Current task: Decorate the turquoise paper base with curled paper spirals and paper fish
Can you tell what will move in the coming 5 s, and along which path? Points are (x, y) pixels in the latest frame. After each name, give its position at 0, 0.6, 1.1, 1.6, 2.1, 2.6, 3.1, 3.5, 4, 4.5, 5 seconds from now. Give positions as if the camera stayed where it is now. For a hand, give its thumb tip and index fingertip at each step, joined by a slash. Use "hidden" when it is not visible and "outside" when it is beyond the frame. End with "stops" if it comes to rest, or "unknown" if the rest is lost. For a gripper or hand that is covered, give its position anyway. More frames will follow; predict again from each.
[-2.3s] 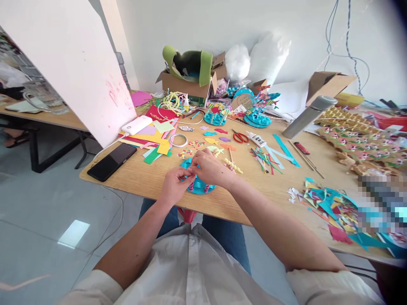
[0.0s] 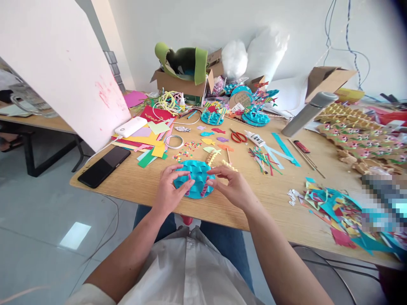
yellow paper spiral: (230, 166) (230, 166) (230, 166) (231, 167) (231, 166) (232, 166) (228, 165) (229, 165) (232, 159) (213, 153) (199, 139)
left hand: (192, 180)/(190, 174) (188, 181)/(189, 181) (174, 171)/(175, 167) (170, 168)/(168, 162) (167, 167)/(165, 160) (185, 135)/(185, 131) (193, 137)/(193, 136) (195, 139)/(196, 138) (200, 143)/(201, 140) (210, 155)/(212, 155) (203, 146)/(202, 149)
right hand: (206, 181)/(206, 175) (204, 186)/(204, 182) (233, 164)/(232, 166) (233, 162)/(234, 165) (236, 158)/(236, 162) (239, 156)/(237, 160) (235, 166)/(236, 171) (236, 166)/(237, 169) (240, 161)/(238, 163) (221, 150)/(218, 156) (217, 125)/(216, 118)

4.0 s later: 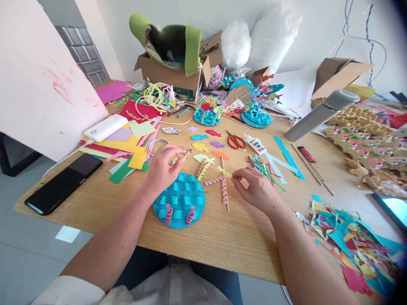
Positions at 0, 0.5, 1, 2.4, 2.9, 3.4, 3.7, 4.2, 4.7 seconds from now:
yellow paper spiral: (226, 174) (200, 171) (181, 152) (177, 166) (181, 182) (180, 185) stops
left hand: (184, 157)/(186, 153) (197, 175)/(199, 173) (187, 163)/(187, 166) (177, 155)/(175, 156) (179, 159)/(182, 162) (179, 158)/(182, 161) (182, 160)/(182, 165) (183, 164)/(183, 166) (182, 163)/(184, 166)
right hand: (234, 179)/(232, 181) (210, 171)/(207, 176) (205, 138)/(205, 127) (184, 176)/(185, 177) (183, 190)/(183, 191) (180, 192)/(181, 190) (180, 191)/(181, 190) (183, 193)/(184, 194) (183, 194)/(184, 195)

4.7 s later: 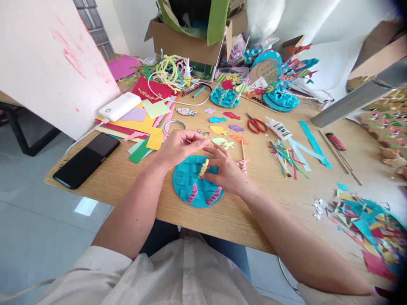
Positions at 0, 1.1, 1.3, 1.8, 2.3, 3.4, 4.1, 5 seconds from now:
left hand: (212, 142)/(211, 146) (215, 170)/(212, 164) (211, 167)/(210, 167) (214, 170)/(213, 170) (215, 173)/(214, 173) (208, 178)/(207, 169) (210, 173)/(206, 170) (208, 177)/(208, 172)
right hand: (203, 176)/(204, 177) (205, 175)/(199, 173) (204, 176)/(198, 169) stops

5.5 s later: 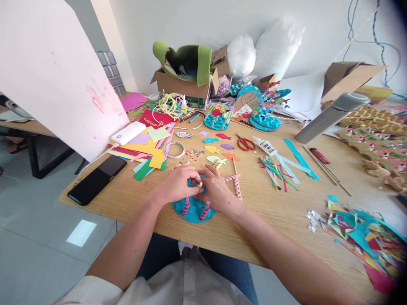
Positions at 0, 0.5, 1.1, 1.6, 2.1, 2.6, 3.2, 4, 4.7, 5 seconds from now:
yellow paper spiral: hidden hidden (215, 172) (215, 172) (215, 173) (217, 175) (223, 176) (223, 173) stops
left hand: (201, 190)/(198, 187) (205, 189)/(197, 190) (203, 191)/(198, 187) (192, 170)/(191, 180) (188, 165)/(188, 175) (190, 166)/(188, 177) (199, 178)/(198, 175) (202, 190)/(201, 186) (197, 188)/(194, 188) (196, 187)/(194, 187)
right hand: (196, 195)/(195, 190) (201, 183)/(202, 184) (206, 163)/(205, 166) (223, 159)/(223, 163) (217, 165)/(222, 170) (219, 168)/(222, 172) (226, 167)/(229, 173) (204, 185)/(201, 181) (197, 195)/(198, 191) (196, 189)/(197, 191)

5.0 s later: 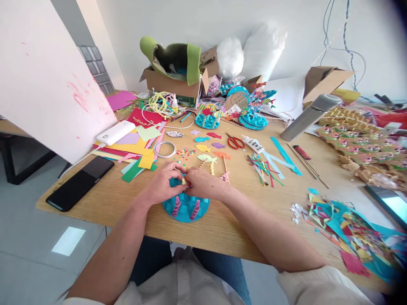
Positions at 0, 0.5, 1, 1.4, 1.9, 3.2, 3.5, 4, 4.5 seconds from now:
pale pink paper spiral: (216, 180) (216, 180) (216, 180) (216, 180) (220, 180) (201, 177) (201, 177) (206, 171) (214, 182)
left hand: (187, 186)/(184, 187) (186, 186)/(184, 186) (187, 187)/(187, 184) (189, 185)/(188, 181) (182, 171)/(185, 179) (194, 167)/(196, 163) (201, 167)/(199, 165) (203, 161)/(202, 161) (197, 160)/(196, 163)
right hand: (187, 189)/(188, 190) (187, 189)/(187, 188) (199, 175)/(197, 176) (206, 169)/(204, 170) (222, 180)/(228, 186) (200, 181)/(205, 188) (200, 181)/(205, 187) (200, 179)/(206, 183) (207, 188)/(211, 194)

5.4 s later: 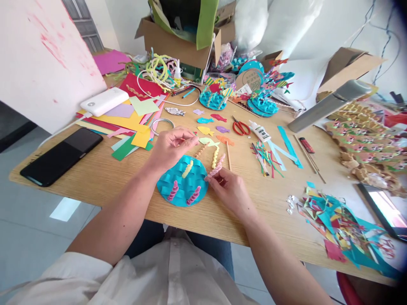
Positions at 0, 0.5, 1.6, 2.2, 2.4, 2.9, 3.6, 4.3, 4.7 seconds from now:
pale pink paper spiral: (214, 171) (216, 167) (223, 162) (224, 161) (224, 160) (222, 160) (220, 164) (209, 173) (209, 173)
left hand: (200, 139)/(199, 145) (199, 139)/(199, 144) (217, 170)/(216, 171) (219, 171)/(218, 176) (219, 172)/(219, 178) (219, 170)/(218, 177) (216, 170)/(216, 173) (211, 127)/(208, 144) (199, 120)/(202, 140)
right hand: (208, 177)/(210, 182) (208, 180)/(210, 184) (210, 179)/(210, 183) (210, 178)/(210, 182) (211, 177)/(209, 183) (211, 175)/(209, 182) (209, 177)/(209, 182) (234, 161)/(227, 161) (228, 161)/(223, 164)

